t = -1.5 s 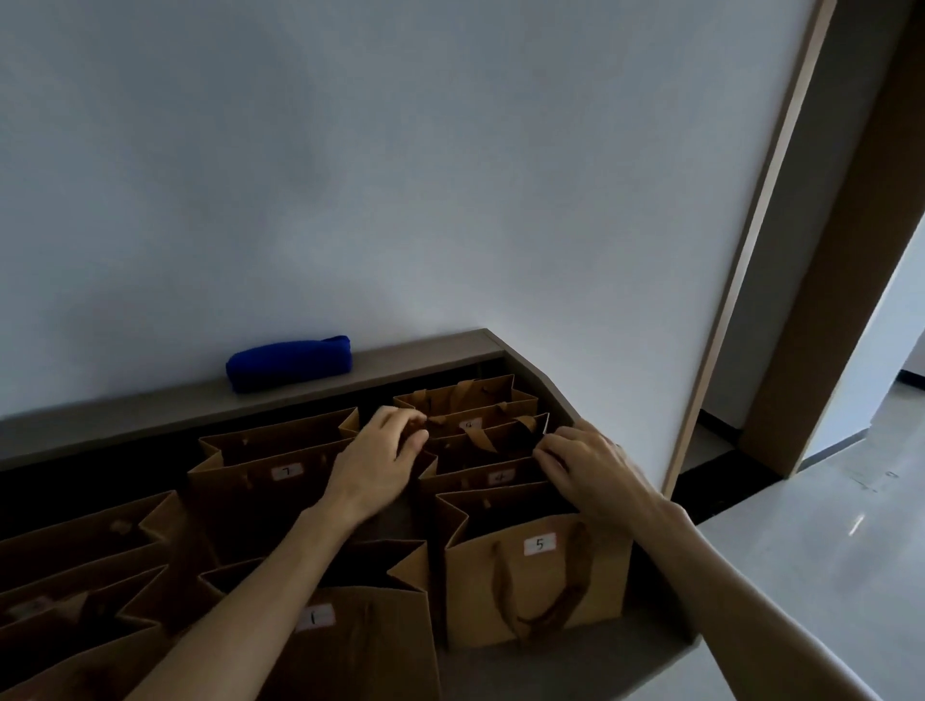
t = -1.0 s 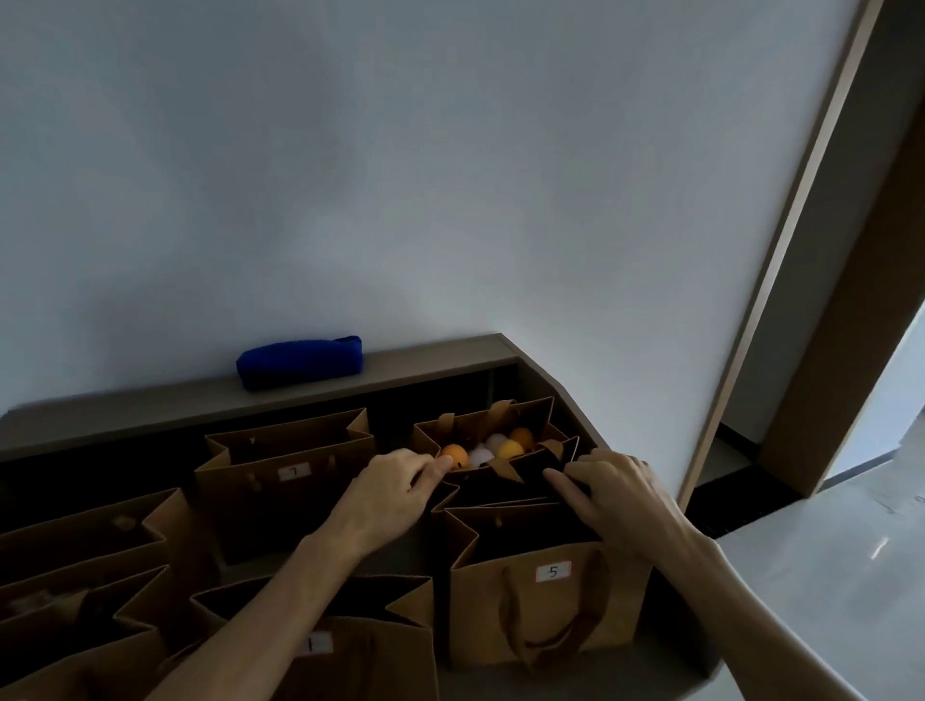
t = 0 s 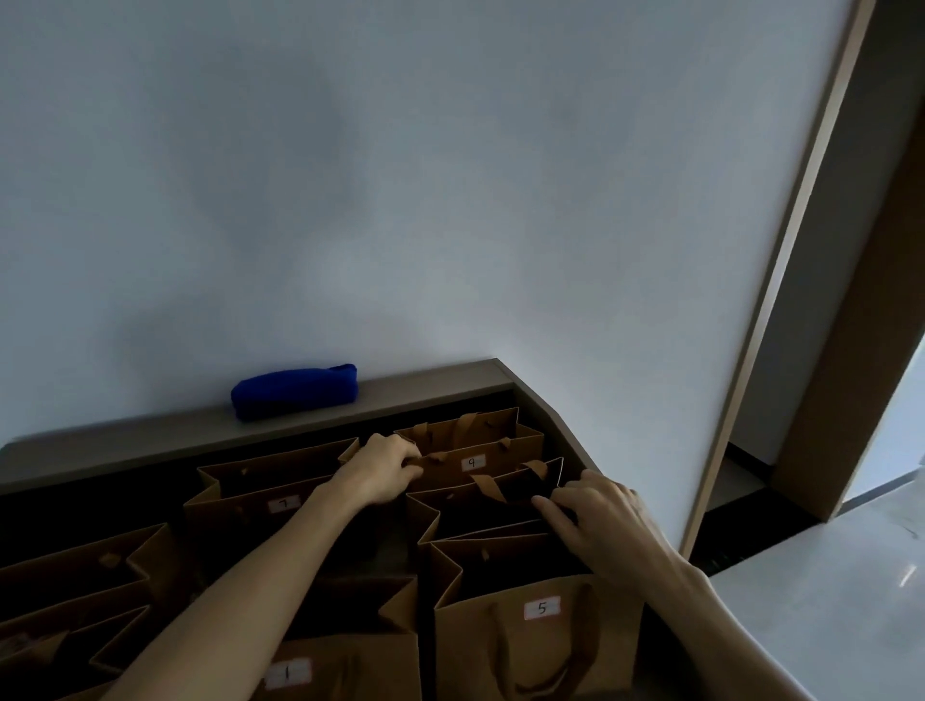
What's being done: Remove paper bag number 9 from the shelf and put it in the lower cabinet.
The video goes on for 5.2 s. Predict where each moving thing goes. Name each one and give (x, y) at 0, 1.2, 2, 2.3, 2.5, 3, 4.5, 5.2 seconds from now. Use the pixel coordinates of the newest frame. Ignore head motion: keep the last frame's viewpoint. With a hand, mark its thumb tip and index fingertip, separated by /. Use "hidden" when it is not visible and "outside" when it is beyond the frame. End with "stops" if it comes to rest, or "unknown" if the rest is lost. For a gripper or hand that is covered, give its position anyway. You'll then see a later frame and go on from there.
brown paper bag labeled 9: (474, 452) (439, 381) (102, 652) outside outside outside outside outside
left hand: (423, 466)/(431, 466) (311, 365)/(331, 358) outside unknown
right hand: (536, 498)/(552, 521) (494, 444)/(529, 354) outside/(353, 554) outside outside outside outside outside

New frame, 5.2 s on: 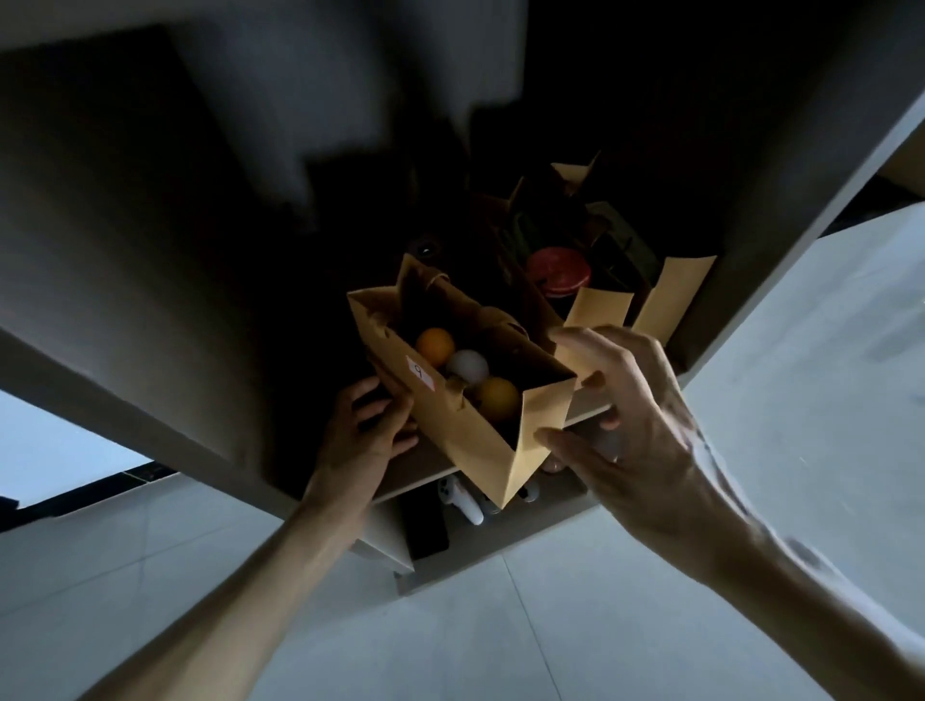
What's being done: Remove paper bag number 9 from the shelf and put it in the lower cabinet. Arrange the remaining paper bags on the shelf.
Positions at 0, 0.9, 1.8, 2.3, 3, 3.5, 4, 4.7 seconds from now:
brown paper bag labeled 9: (460, 387) (480, 338) hidden hidden hidden hidden hidden hidden
left hand: (411, 400)/(394, 373) (426, 367)/(433, 347) unknown
right hand: (544, 438)/(555, 342) (523, 346)/(519, 301) unknown

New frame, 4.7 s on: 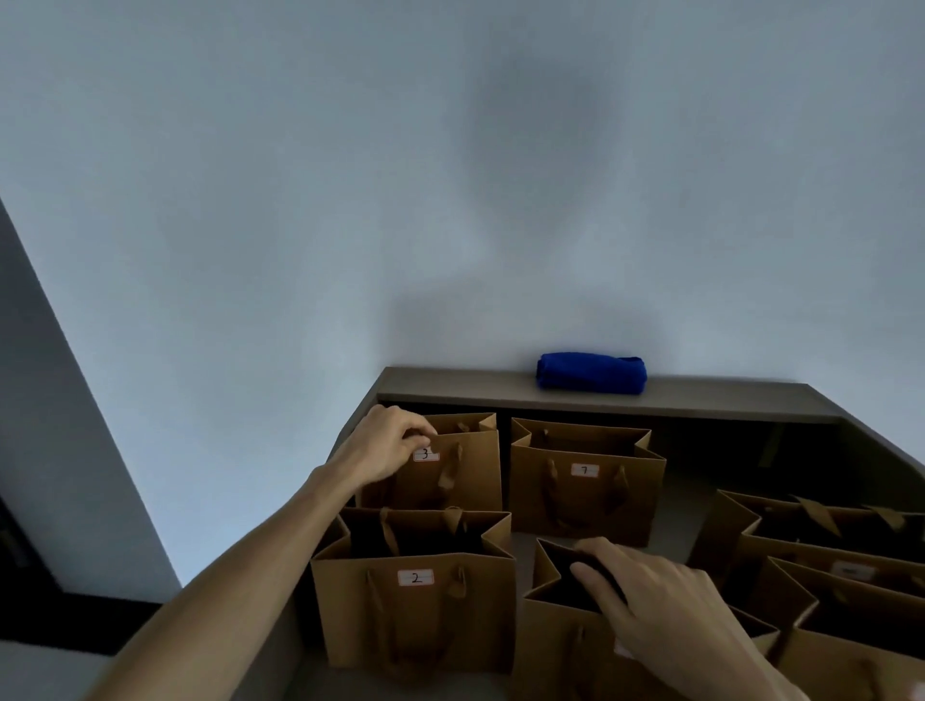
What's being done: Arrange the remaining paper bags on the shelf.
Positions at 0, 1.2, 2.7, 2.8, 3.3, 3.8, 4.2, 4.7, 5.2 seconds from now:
brown paper bag labeled 1: (607, 643) (607, 643) (594, 644) (562, 641) (425, 607) (453, 589) stops
brown paper bag labeled 2: (416, 593) (423, 564) (426, 497) stops
brown paper bag labeled 3: (441, 463) (433, 439) stops
brown paper bag labeled 5: (853, 643) (853, 643) (853, 643) (853, 643) (853, 643) (853, 643) outside outside (833, 691)
left hand: (426, 438)/(436, 430) (425, 489)/(441, 482) (539, 590)/(554, 580) (505, 593)/(520, 585) (366, 571)/(378, 566) (498, 530)/(511, 516) (708, 537)/(727, 530) (872, 673)/(860, 636) (749, 611)/(747, 601)
right hand: (596, 567)/(557, 525) (574, 561)/(559, 531) (659, 582)/(641, 555) (637, 587)/(620, 557) (505, 583)/(489, 553) (655, 572)/(637, 550) (915, 573)/(904, 587) (914, 575)/(904, 599) outside/(909, 598)

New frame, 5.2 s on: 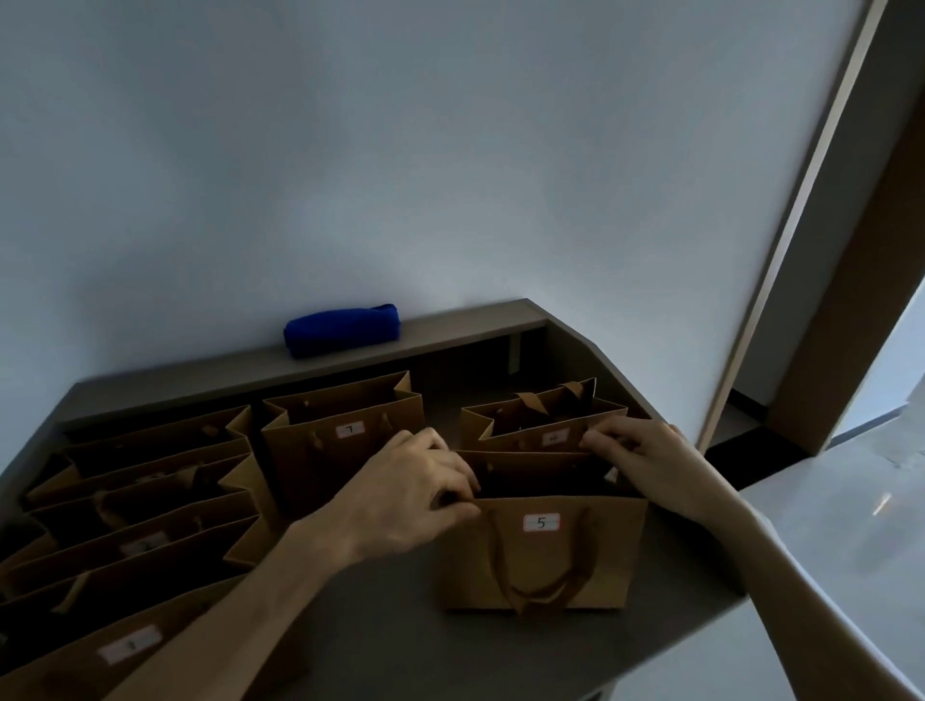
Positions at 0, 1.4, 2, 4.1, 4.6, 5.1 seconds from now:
brown paper bag labeled 1: (137, 629) (137, 629) (137, 629) (120, 642) (112, 638) (108, 630)
brown paper bag labeled 4: (542, 426) (543, 457) (556, 476) hidden hidden (361, 534)
brown paper bag labeled 5: (541, 538) (350, 497) (350, 497) hidden hidden (376, 437)
left hand: (480, 505)/(482, 496) (452, 448)/(458, 424) (494, 435)/(499, 411) (168, 676)/(183, 668) (267, 641)/(272, 644) (272, 610)/(280, 635)
right hand: (590, 440)/(580, 445) (572, 418)/(564, 397) (587, 418)/(569, 420) unknown

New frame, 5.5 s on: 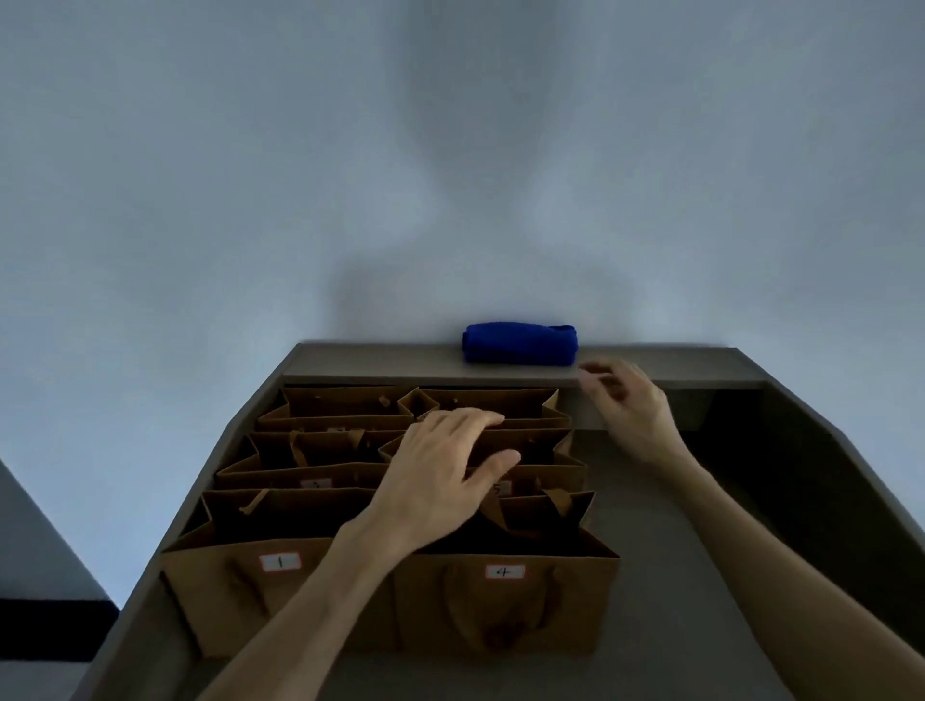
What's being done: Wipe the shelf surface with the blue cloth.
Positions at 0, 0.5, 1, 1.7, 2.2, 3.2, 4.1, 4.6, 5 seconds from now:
blue cloth: (520, 343) (506, 342) (607, 381) (632, 510) (634, 510) (670, 442) (690, 519) outside (735, 566)
left hand: (516, 451)/(506, 413) (515, 465)/(512, 442) (532, 455)/(521, 422) (556, 455)/(551, 434) (556, 448)/(544, 442) (553, 448)/(536, 453) stops
right hand: (585, 378)/(579, 365) (506, 356)/(500, 320) (614, 393)/(622, 354) (608, 500)/(603, 475) (617, 521)/(603, 488) (684, 453)/(675, 431) (674, 521)/(674, 483) outside (730, 577)/(719, 536)

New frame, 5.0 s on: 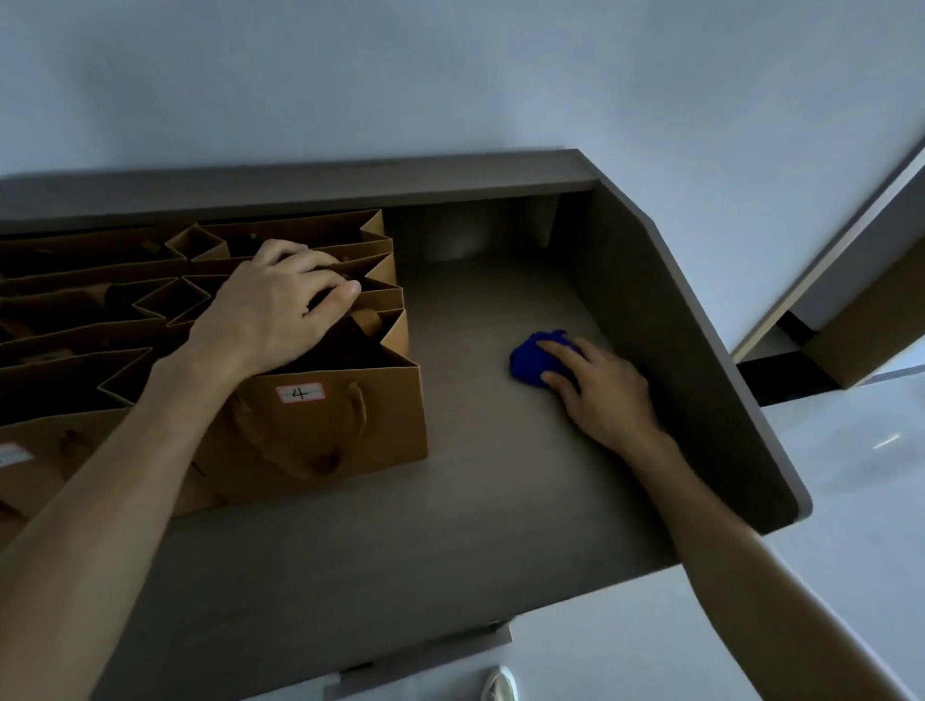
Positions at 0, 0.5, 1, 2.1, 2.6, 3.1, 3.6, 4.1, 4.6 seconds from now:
brown paper bag labeled 4: (306, 412) (306, 412) (306, 412) (306, 412) (306, 409) (438, 376) (573, 374) (581, 380) (581, 380)
brown paper bag labeled 5: (358, 286) (358, 286) (358, 286) (358, 286) (339, 293) (450, 284) (555, 281) stops
brown paper bag labeled 7: (293, 238) (293, 238) (293, 238) (293, 238) (293, 238) (293, 238) (293, 238) (310, 282) (406, 256)
blue cloth: (556, 366) (549, 480) (228, 570) (354, 559) (445, 510) (447, 511) (452, 510) (446, 508) (450, 492)
left hand: (352, 281)/(346, 281) (349, 281)/(344, 283) (347, 283)/(344, 288) (350, 282)/(346, 281) (356, 326)/(366, 294) (477, 297)/(477, 291) (619, 307)/(619, 269) (310, 269)/(321, 256) (455, 221)/(470, 215)
right hand: (549, 376)/(544, 343) (540, 505)/(530, 461) (203, 620)/(169, 573) (342, 598)/(311, 561) (438, 537)/(404, 496) (440, 532)/(412, 487) (441, 531)/(415, 491) (444, 539)/(411, 487) (458, 579)/(408, 483)

